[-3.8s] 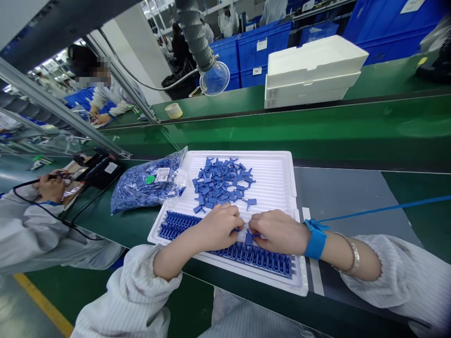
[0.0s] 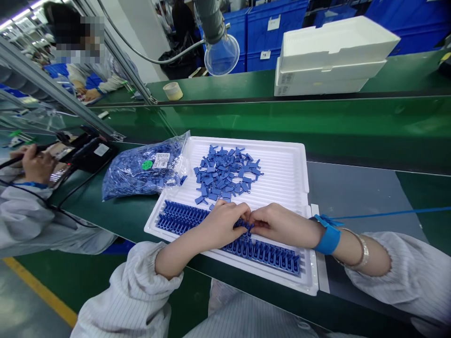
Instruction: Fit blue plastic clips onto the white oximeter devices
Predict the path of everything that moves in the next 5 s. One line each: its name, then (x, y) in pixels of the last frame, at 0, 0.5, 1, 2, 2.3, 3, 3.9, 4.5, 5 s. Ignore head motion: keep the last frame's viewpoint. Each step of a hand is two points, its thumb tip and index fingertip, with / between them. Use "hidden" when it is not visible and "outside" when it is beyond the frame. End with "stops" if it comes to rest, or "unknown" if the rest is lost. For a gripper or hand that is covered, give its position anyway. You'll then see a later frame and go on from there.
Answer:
blue plastic clip: hidden hidden hidden hidden hidden (271, 231) (256, 229) (258, 231) hidden
left hand: (245, 228)/(249, 223) (197, 191)/(199, 191) (202, 200)/(206, 205) (214, 194)/(211, 194) (228, 197)/(225, 195) (225, 200)/(219, 204) (225, 204)/(226, 202) (224, 204)/(226, 201) (223, 199)/(226, 201)
right hand: (253, 229)/(256, 232) (258, 230)/(254, 222) (223, 206)/(221, 208) (260, 225)/(266, 233) (257, 224)/(262, 222) (285, 224)/(277, 237) (269, 227)/(260, 231) (265, 229)/(261, 235) (264, 222)/(263, 222)

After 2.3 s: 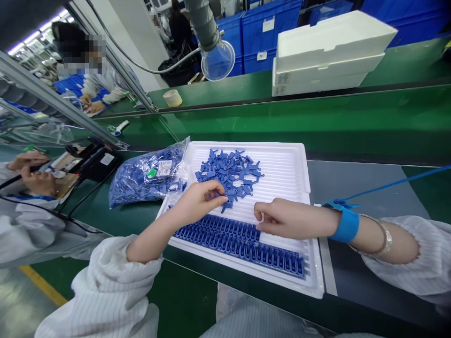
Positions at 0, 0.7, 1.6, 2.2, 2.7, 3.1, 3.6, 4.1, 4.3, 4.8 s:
blue plastic clip: hidden (274, 233) (259, 231) (260, 233) hidden hidden hidden hidden hidden hidden
blue plastic clip: hidden hidden hidden hidden hidden hidden hidden (283, 241) (270, 236) hidden
blue plastic clip: hidden hidden hidden hidden hidden hidden hidden (225, 194) (239, 200) (265, 212)
left hand: (229, 200)/(225, 198) (226, 203)/(221, 208) (226, 207)/(228, 205) (225, 207)/(228, 204) (224, 202)/(228, 204) (226, 192)/(225, 195) (207, 200)/(213, 199) (227, 199)/(228, 194) (239, 205)/(241, 200) (259, 214)/(272, 196)
right hand: (259, 226)/(264, 224) (287, 226)/(280, 239) (271, 228)/(262, 234) (267, 231)/(263, 237) (266, 224)/(265, 224) (249, 209)/(248, 210) (228, 207)/(232, 211) (285, 237)/(279, 240) (274, 236)/(269, 239) (274, 221)/(280, 220)

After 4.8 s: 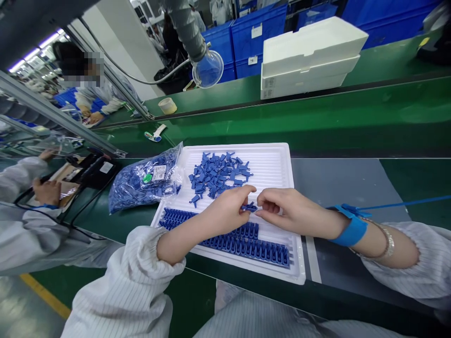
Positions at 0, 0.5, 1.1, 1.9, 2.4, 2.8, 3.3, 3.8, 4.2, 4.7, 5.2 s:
blue plastic clip: (249, 207) (265, 219) (260, 228) hidden hidden hidden hidden hidden hidden hidden hidden
blue plastic clip: hidden hidden hidden hidden hidden hidden (253, 197) (266, 194) (275, 198) (276, 228) (274, 230)
left hand: (245, 210)/(256, 192) (249, 216)/(265, 183) (199, 202)/(196, 198) (214, 193)/(213, 188) (217, 191)/(218, 187) (214, 189)/(216, 190) (245, 203)/(248, 199) (261, 201)/(259, 194) (268, 204)/(262, 184) (269, 203)/(269, 208) (273, 212)/(273, 223)
right hand: (257, 215)/(262, 214) (273, 217)/(268, 222) (264, 228)/(265, 227) (269, 221)/(274, 225) (271, 228)/(273, 232) (268, 220)/(262, 212) (255, 202)/(247, 197) (267, 196)/(257, 191) (271, 205)/(261, 197) (281, 223)/(280, 231) (281, 229)/(275, 234)

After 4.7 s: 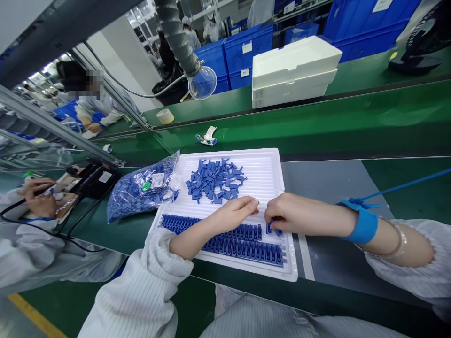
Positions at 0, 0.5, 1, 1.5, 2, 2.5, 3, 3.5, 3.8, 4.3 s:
blue plastic clip: hidden hidden hidden hidden hidden (225, 195) (226, 196) (246, 192) (263, 205) (267, 209)
left hand: (260, 203)/(261, 208) (264, 212)/(266, 223) (230, 192)/(234, 191) (230, 199)/(236, 197) (247, 197)/(249, 185) (229, 198)/(233, 194) (228, 198)/(227, 196) (246, 195)/(247, 192) (259, 198)/(258, 185) (260, 211)/(265, 182)
right hand: (273, 222)/(272, 230) (274, 228)/(268, 233) (276, 232)/(272, 238) (269, 211)/(262, 209) (257, 196)/(249, 196) (278, 219)/(276, 227) (274, 230)/(276, 235) (268, 208)/(262, 205) (267, 204)/(258, 198) (275, 206)/(258, 201)

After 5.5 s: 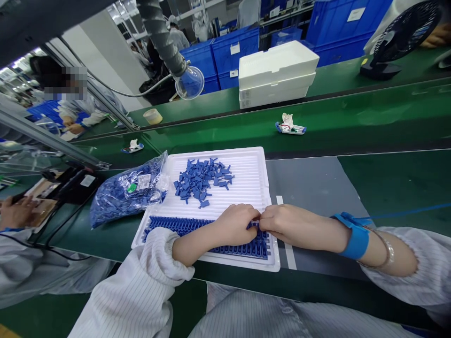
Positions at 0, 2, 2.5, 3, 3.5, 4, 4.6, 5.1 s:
white and blue oximeter device: (290, 127) hidden (380, 248) (393, 261) (441, 303) outside hidden (431, 264)
left hand: (257, 228)/(257, 228) (254, 237)/(259, 220) (412, 309)/(343, 223) (368, 293)/(377, 253) outside/(415, 287) outside/(428, 301) outside/(429, 304) (430, 333)/(387, 254)

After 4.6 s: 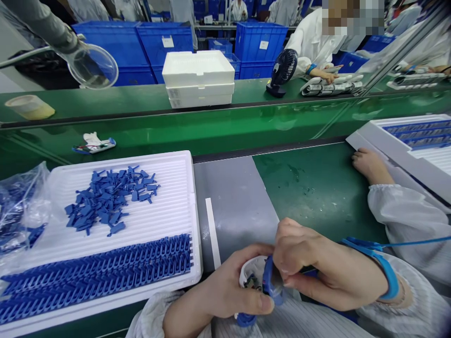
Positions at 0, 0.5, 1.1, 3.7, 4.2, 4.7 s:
white ribbed tray: (106, 233) (106, 233) (106, 233) (131, 223) (143, 221) (153, 220)
white and blue oximeter device: (261, 282) (255, 244) (248, 241) hidden hidden hidden
left hand: (276, 315)/(279, 262) (278, 284)/(259, 233) (276, 271)/(257, 234) outside/(30, 249) (33, 258)/(60, 239) (36, 261)/(62, 243)
right hand: (290, 275)/(289, 280) (271, 252)/(259, 247) (262, 251)/(260, 245) unknown

